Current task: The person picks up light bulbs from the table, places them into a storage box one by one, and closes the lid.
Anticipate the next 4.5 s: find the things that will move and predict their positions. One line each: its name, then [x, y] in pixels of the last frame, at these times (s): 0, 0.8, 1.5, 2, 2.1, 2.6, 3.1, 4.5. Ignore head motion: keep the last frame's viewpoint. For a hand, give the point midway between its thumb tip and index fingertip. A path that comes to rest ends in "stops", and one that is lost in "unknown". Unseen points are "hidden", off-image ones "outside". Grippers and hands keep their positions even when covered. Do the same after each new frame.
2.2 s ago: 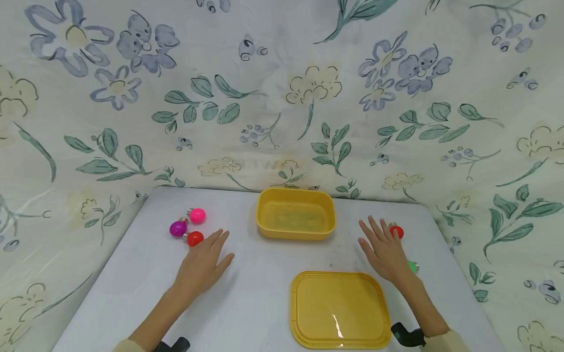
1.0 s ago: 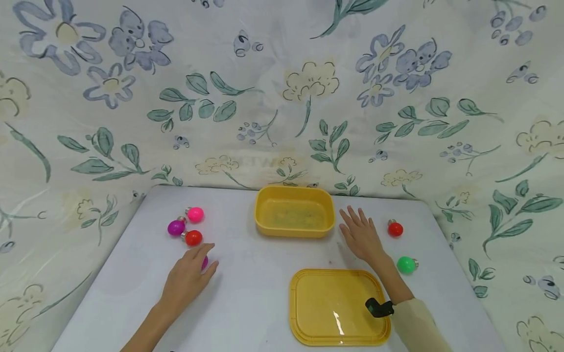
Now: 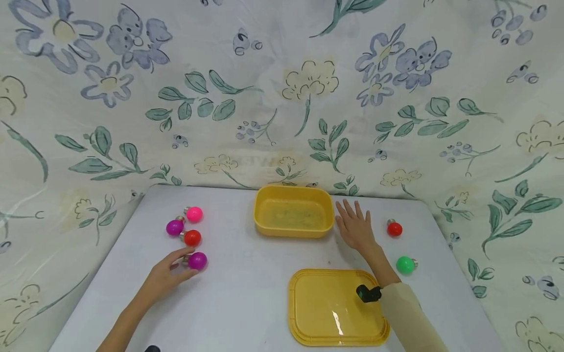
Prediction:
purple light bulb: [196, 261] [198, 259] [204, 255] [224, 240] [230, 235] [260, 220] [279, 214] [313, 214]
left hand: [186, 259] [186, 258] [191, 254] [211, 239] [215, 235] [246, 220] [265, 212] [299, 212]

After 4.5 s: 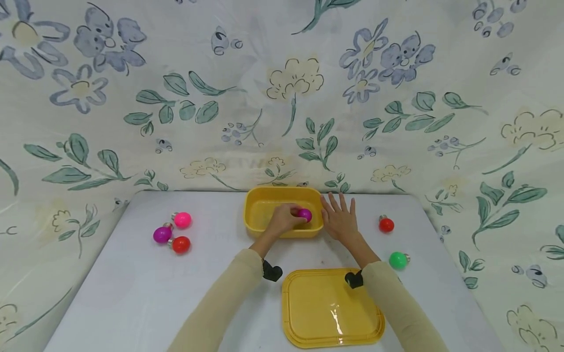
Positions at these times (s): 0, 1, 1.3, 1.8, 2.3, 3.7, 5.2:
left hand: [290, 213] [291, 218] [291, 218] [291, 216] [285, 211] [159, 224] [143, 231]

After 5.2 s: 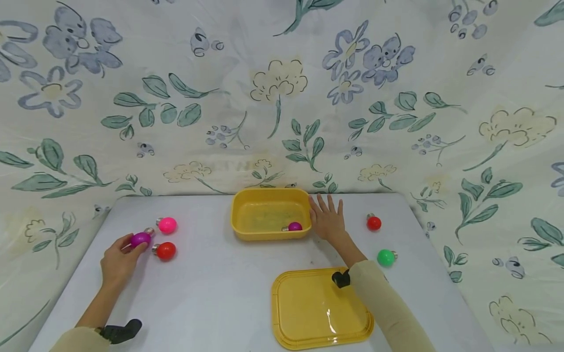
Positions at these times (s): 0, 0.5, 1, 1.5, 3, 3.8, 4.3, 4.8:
purple light bulb: [141, 240] [145, 229] [185, 219] [211, 214] [265, 209] [276, 214] [278, 219] [278, 221]
left hand: [126, 238] [130, 226] [170, 216] [197, 213] [251, 208] [262, 212] stops

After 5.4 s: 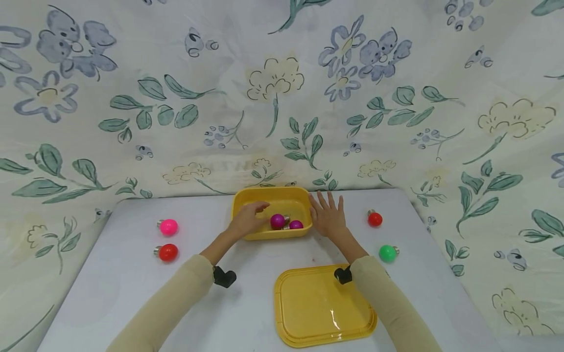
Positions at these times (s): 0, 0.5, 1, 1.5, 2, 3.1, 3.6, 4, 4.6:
red light bulb: [167, 252] [167, 252] [167, 252] [167, 252] [168, 252] [188, 241] [217, 231] [236, 221] [256, 212]
left hand: [255, 211] [231, 211] [192, 219] [163, 235] [155, 248] [176, 241] [203, 229] [221, 220] [242, 211]

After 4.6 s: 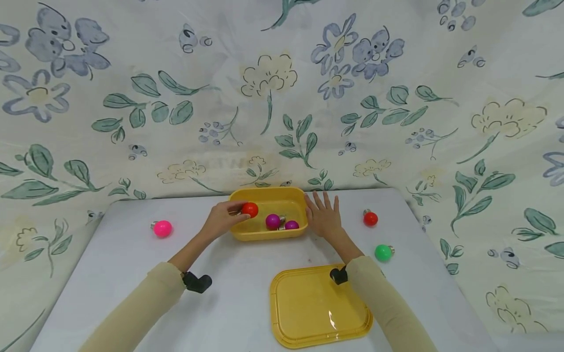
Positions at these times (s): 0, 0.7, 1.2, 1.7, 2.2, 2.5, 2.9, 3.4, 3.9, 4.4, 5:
red light bulb: [249, 210] [269, 208] [275, 204] [281, 205] [283, 206] [286, 208] stops
left hand: [236, 208] [256, 206] [263, 202] [268, 202] [270, 204] [272, 205] [272, 206] [263, 198] [233, 194] [197, 191] [158, 205]

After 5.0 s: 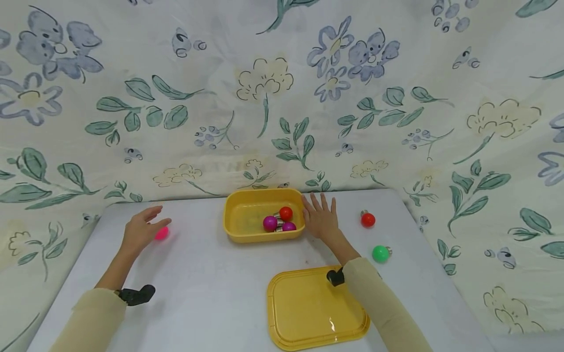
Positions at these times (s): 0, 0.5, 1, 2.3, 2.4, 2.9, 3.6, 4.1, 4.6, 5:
pink light bulb: [161, 233] [161, 233] [158, 232] [210, 208] [217, 208] [243, 209] [261, 210] [266, 209] [269, 210] [273, 210]
left hand: [154, 212] [148, 221] [146, 228] [199, 206] [205, 206] [233, 207] [251, 207] [256, 205] [258, 206] [263, 206]

